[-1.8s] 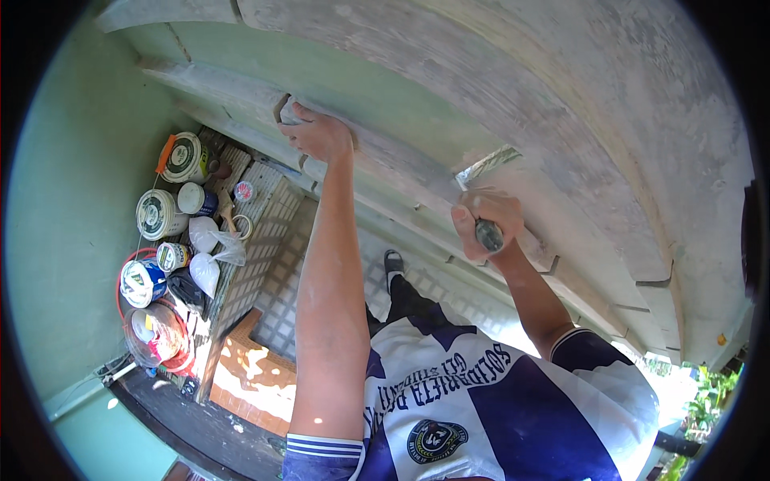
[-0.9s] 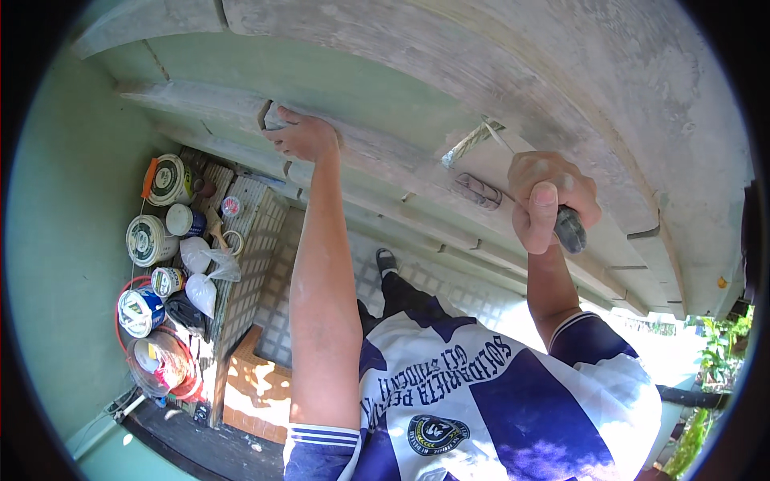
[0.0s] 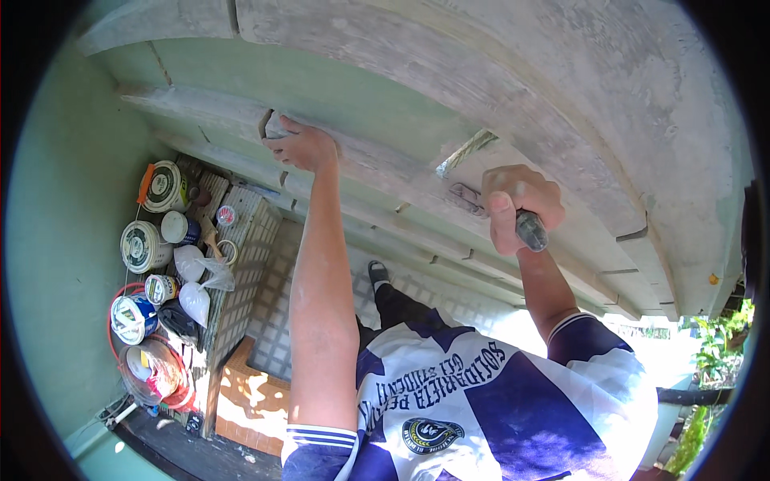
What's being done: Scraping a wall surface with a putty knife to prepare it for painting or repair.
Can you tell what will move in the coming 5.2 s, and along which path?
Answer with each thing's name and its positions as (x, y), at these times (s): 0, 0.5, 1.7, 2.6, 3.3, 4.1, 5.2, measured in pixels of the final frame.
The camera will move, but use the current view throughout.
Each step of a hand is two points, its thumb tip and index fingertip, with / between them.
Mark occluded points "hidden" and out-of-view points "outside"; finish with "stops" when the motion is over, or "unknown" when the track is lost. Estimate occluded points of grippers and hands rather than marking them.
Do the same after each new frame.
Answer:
putty knife with black and yellow handle: (517, 210) (482, 185) (494, 207) (491, 186) (486, 184) (473, 185) (465, 187)
right hand: (491, 189)/(506, 214) (470, 169)/(476, 187) (552, 239)/(504, 213) (536, 194)/(486, 188) (542, 199)/(488, 192) (526, 192)/(481, 191) (510, 199)/(471, 194)

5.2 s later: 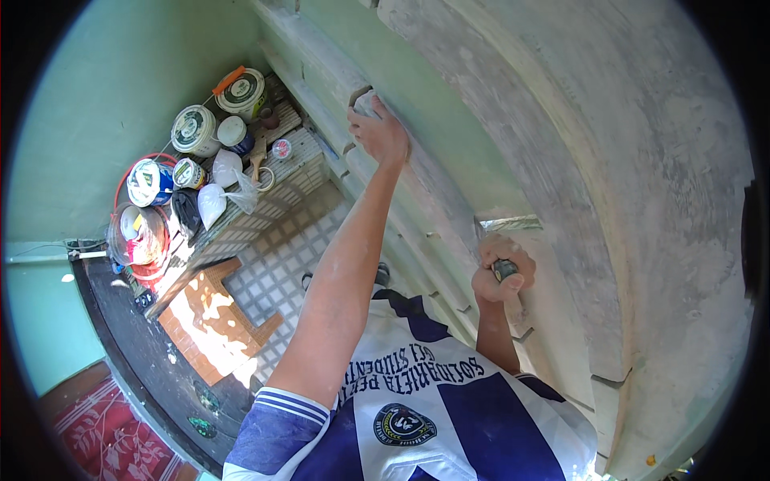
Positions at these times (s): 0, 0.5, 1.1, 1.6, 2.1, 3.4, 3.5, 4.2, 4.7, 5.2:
putty knife with black and yellow handle: (494, 254) (502, 256) (492, 254) (504, 266) (509, 276) (515, 271) (513, 265) (501, 258) (503, 276) (500, 272)
right hand: (524, 287)/(496, 263) (526, 292)/(497, 260) (515, 284)/(489, 261) (521, 292)/(494, 267) (527, 311)/(501, 275) (531, 312)/(502, 272) (530, 313)/(501, 274) (519, 292)/(491, 269) (515, 308)/(490, 274) (505, 306)/(484, 275)

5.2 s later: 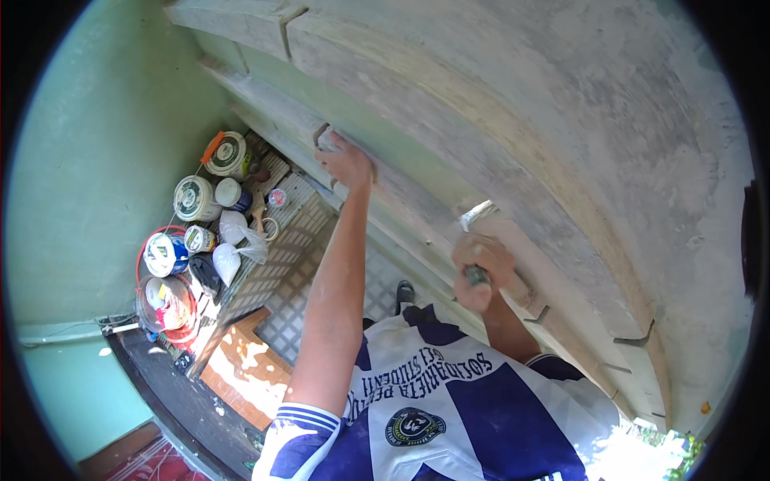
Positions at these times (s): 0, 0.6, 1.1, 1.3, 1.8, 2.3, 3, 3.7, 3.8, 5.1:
putty knife with black and yellow handle: (473, 261) (485, 272) (506, 295) (489, 286) (451, 282) (472, 268) (454, 248) (456, 260) (453, 257) (498, 261)
right hand: (481, 292)/(463, 268) (495, 310)/(472, 272) (501, 352)/(486, 296) (467, 357)/(474, 296) (422, 336)/(444, 297) (455, 343)/(463, 283) (398, 294)/(429, 277) (409, 306)/(443, 291) (404, 289)/(437, 290) (493, 246)/(495, 265)

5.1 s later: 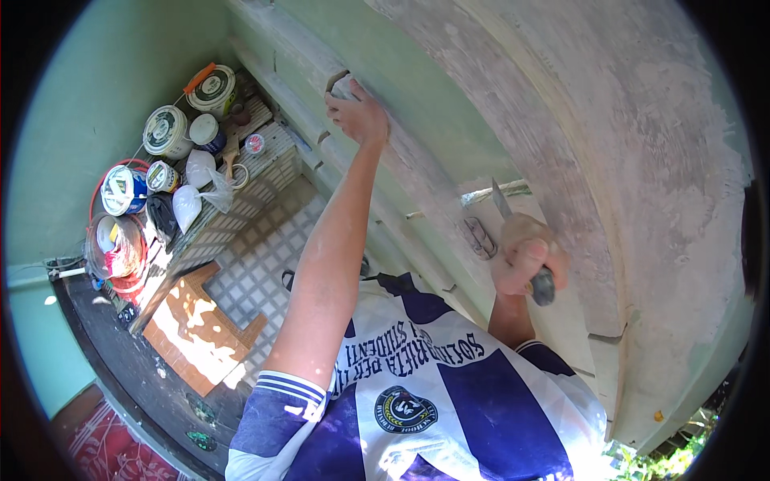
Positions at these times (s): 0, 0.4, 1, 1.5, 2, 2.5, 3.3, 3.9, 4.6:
putty knife with black and yellow handle: (521, 240) (514, 231) (501, 217) (496, 218) (496, 231) (511, 237) (490, 225) (490, 217) (485, 210)
right hand: (523, 226)/(514, 245) (521, 220)/(512, 239) (518, 217)/(507, 234) (505, 203)/(497, 227) (496, 205)/(491, 223) (517, 210)/(498, 234) (495, 216)/(494, 227) (501, 215)/(492, 228) (484, 191)/(480, 215)

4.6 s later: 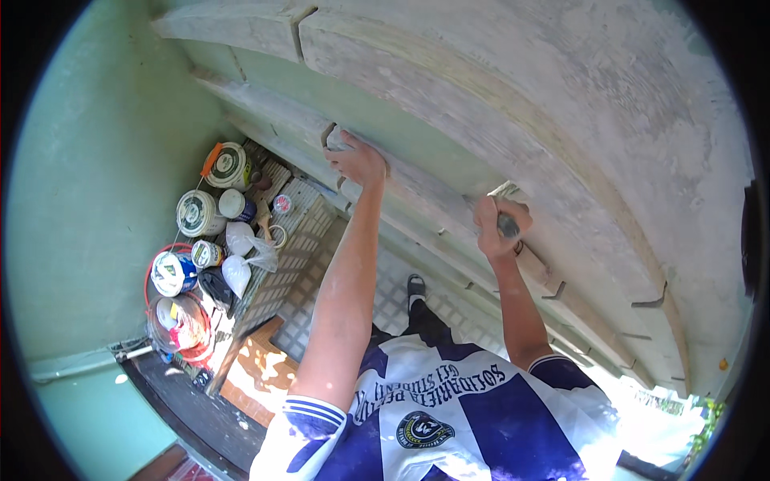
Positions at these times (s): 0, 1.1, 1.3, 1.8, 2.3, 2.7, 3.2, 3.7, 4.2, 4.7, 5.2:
putty knife with black and yellow handle: (493, 216) (504, 219) (492, 225) (494, 225) (495, 227) (491, 222) (490, 222) (509, 228) (498, 231) (490, 222) (479, 221)
right hand: (485, 200)/(491, 222) (498, 208)/(504, 218) (488, 215)/(495, 221) (498, 214)/(502, 226) (490, 212)/(494, 222) (482, 207)/(490, 223) (481, 209)/(486, 224) (514, 220)/(516, 231) (498, 218)/(500, 238) (477, 208)/(488, 230) (471, 207)/(479, 225)

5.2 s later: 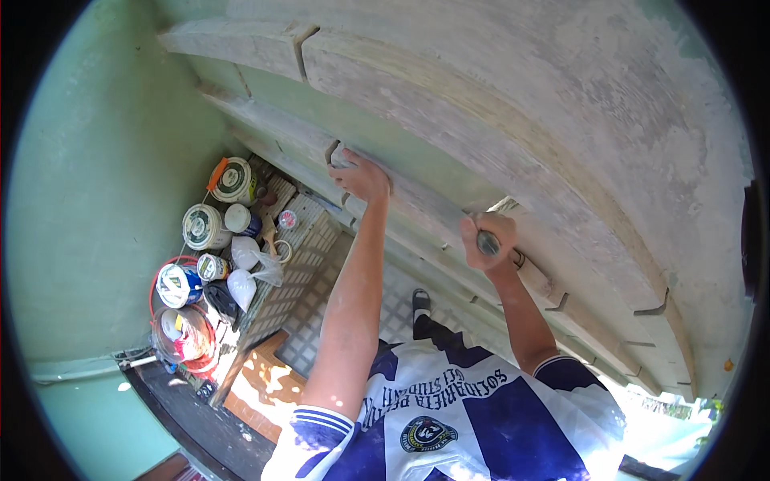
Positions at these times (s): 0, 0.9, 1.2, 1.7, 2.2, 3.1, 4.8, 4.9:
putty knife with black and yellow handle: (481, 233) (482, 227) (491, 229) (497, 237) (491, 239) (483, 224) (509, 273) (507, 272)
small folded piece of sandpaper: (340, 158) (345, 155) (346, 155) (346, 154) (346, 156) hidden (460, 258) (461, 260)
right hand: (473, 220)/(481, 238) (483, 209)/(486, 229) (474, 210)/(482, 228) (486, 220)/(496, 238) (479, 223)/(491, 238) (471, 212)/(481, 228) (510, 304)/(515, 287) (509, 302)/(514, 285)

